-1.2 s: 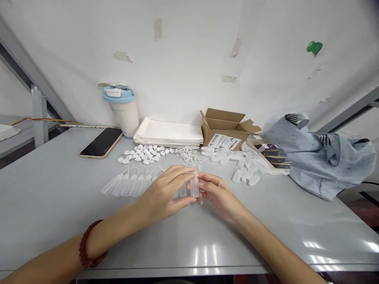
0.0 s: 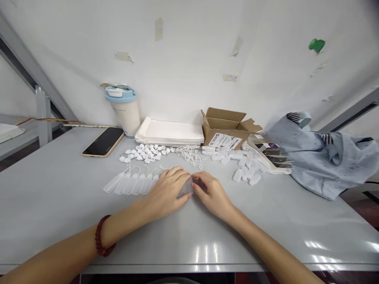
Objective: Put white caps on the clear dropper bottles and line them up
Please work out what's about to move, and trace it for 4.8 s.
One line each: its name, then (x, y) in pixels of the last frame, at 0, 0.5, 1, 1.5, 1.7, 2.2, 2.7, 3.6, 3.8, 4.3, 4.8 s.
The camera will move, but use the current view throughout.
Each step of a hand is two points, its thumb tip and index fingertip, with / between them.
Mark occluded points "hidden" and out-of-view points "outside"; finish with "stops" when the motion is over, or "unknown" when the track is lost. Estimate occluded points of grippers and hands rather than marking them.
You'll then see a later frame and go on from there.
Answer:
clear dropper bottle: (238, 175) (238, 175) (238, 175) (238, 175) (238, 175) (238, 175) (238, 175) (238, 175) (238, 175) (233, 173) (203, 173)
white cap with thin tether: hidden hidden hidden (200, 166) (200, 166) (202, 166) (203, 166) (191, 177) stops
left hand: (189, 192)/(193, 180) (188, 194)/(193, 180) (188, 193)/(193, 177) (191, 192)/(190, 167) (187, 179)/(187, 157) (185, 178)/(184, 158) (187, 181)/(190, 168) (189, 180)/(193, 182) (188, 180)/(194, 182) (189, 181)/(194, 183) (188, 180)/(191, 180)
right hand: (194, 184)/(189, 181) (195, 184)/(189, 182) (196, 183)/(190, 180) (206, 172)/(200, 168) (208, 171)/(200, 167) (209, 168)/(201, 167) (208, 167)/(206, 167) (227, 165)/(225, 166) (238, 167)/(238, 172) (230, 171)/(231, 170) (204, 177)/(204, 173)

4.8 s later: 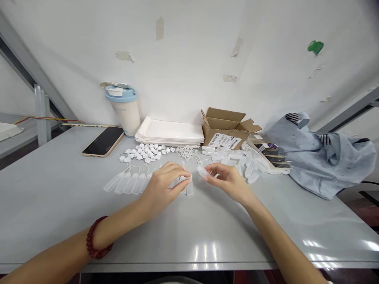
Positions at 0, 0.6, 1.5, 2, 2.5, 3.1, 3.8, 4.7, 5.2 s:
clear dropper bottle: (203, 172) (196, 182) (196, 178) (197, 179) (198, 181) (198, 183) (199, 184) stops
white cap with thin tether: (191, 176) (188, 175) (191, 176) (194, 174) (195, 173) (199, 171) (200, 174) stops
left hand: (188, 179)/(191, 179) (187, 175)/(191, 178) (191, 181)/(192, 175) (190, 180)/(196, 172) (189, 181)/(199, 178) (194, 191)/(203, 176) (194, 191)/(203, 179) (192, 189)/(201, 178) (196, 192)/(201, 177)
right hand: (204, 177)/(204, 173) (196, 187)/(195, 184) (195, 188)/(194, 175) (197, 186)/(193, 168) (197, 188)/(195, 173) (200, 183)/(195, 174) (196, 184)/(193, 176) (198, 183)/(192, 184) (195, 185)/(192, 182)

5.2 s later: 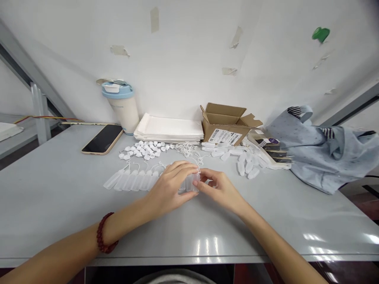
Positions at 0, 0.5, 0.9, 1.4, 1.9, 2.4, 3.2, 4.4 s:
left hand: (195, 188)/(200, 173) (198, 190)/(200, 175) (198, 190)/(198, 175) (196, 189)/(196, 175) (195, 189)/(195, 176) (194, 188)/(195, 173) (183, 172)/(185, 162) (185, 173)/(189, 166)
right hand: (194, 181)/(191, 178) (196, 177)/(198, 172) (196, 178)/(195, 174) (195, 177)/(196, 175) (195, 177)/(196, 176) (197, 172)/(196, 175) (207, 166)/(199, 165) (205, 167)/(200, 160)

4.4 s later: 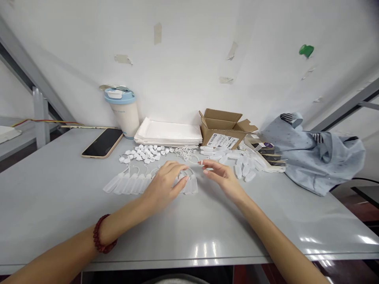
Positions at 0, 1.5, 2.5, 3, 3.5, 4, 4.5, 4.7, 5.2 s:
clear dropper bottle: (239, 170) (232, 171) (196, 178) (197, 177) (197, 178) (197, 178) (199, 185) (198, 185) (198, 180)
white cap with thin tether: (201, 164) (189, 172) (190, 175) (193, 174) (194, 174) (195, 172) (199, 173) stops
left hand: (186, 177)/(189, 169) (184, 174)/(186, 177) (186, 176)/(188, 180) (186, 178)/(192, 178) (187, 178)/(194, 177) (188, 178)/(193, 174) (200, 194)/(201, 171) (199, 194)/(202, 174) (196, 191)/(201, 175)
right hand: (204, 170)/(200, 164) (239, 171)/(227, 169) (197, 182)/(192, 175) (197, 184)/(192, 169) (197, 185)/(193, 171) (197, 184)/(191, 173) (202, 183)/(191, 177) (201, 183)/(190, 180) (194, 183)/(194, 172)

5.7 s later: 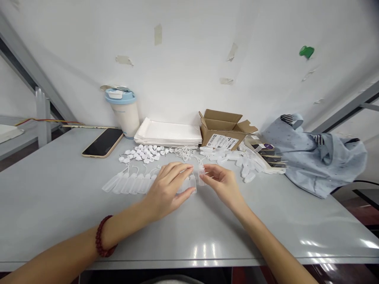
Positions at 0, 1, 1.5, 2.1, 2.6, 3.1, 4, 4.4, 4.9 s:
clear dropper bottle: (201, 177) (200, 183) (200, 182) (199, 185) (199, 185) (196, 187) stops
white cap with thin tether: (201, 167) (198, 175) (198, 174) (198, 176) (198, 176) (199, 176) (199, 176) (199, 176) hidden
clear dropper bottle: hidden (244, 171) (244, 171) (244, 171) (244, 171) (245, 171) (226, 165) (228, 163) (200, 176)
white cap with thin tether: hidden hidden hidden hidden hidden hidden hidden (210, 157) (186, 172)
left hand: (192, 185)/(197, 171) (187, 180)/(196, 173) (185, 181)/(195, 173) (185, 181)/(194, 174) (185, 180)/(194, 173) (185, 180)/(194, 172) (198, 159)/(197, 166) (211, 157)/(207, 159) (185, 171)/(176, 178)
right hand: (200, 174)/(200, 169) (198, 178)/(198, 177) (199, 177)/(197, 179) (202, 177)/(198, 182) (204, 175)/(200, 182) (248, 167)/(241, 163) (227, 172)/(227, 171) (222, 166)/(221, 163) (199, 181)/(194, 174)

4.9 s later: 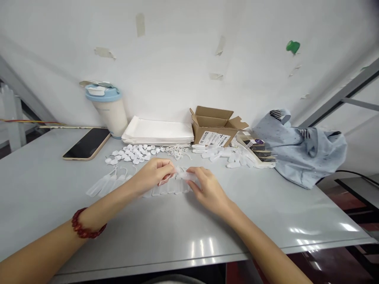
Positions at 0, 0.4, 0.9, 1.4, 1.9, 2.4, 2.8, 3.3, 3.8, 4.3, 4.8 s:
clear dropper bottle: (188, 176) (180, 177) (182, 178) (182, 179) (182, 180) (180, 182) (182, 180) (182, 185) (188, 182) (196, 181) (195, 182)
white cap with thin tether: (177, 171) (175, 174) (180, 176) (183, 176) (184, 175) (186, 175) (189, 170) (192, 173) (195, 169) (198, 171) (197, 172)
left hand: (176, 170)/(166, 178) (173, 176)/(164, 183) (181, 176)/(175, 185) (184, 177)/(180, 184) (183, 178)/(185, 181) (188, 178)/(189, 178) (182, 178)/(189, 169) (191, 187)/(196, 172) (191, 186)/(196, 169) (182, 177)/(188, 165) (182, 178)/(186, 167)
right hand: (191, 180)/(186, 173) (192, 180)/(187, 173) (192, 180)/(187, 175) (191, 181)/(185, 176) (190, 183)/(185, 175) (188, 185)/(185, 173) (186, 183)/(191, 173) (187, 180)/(193, 172) (192, 176)/(192, 171) (196, 173)/(199, 177) (195, 175)/(199, 181)

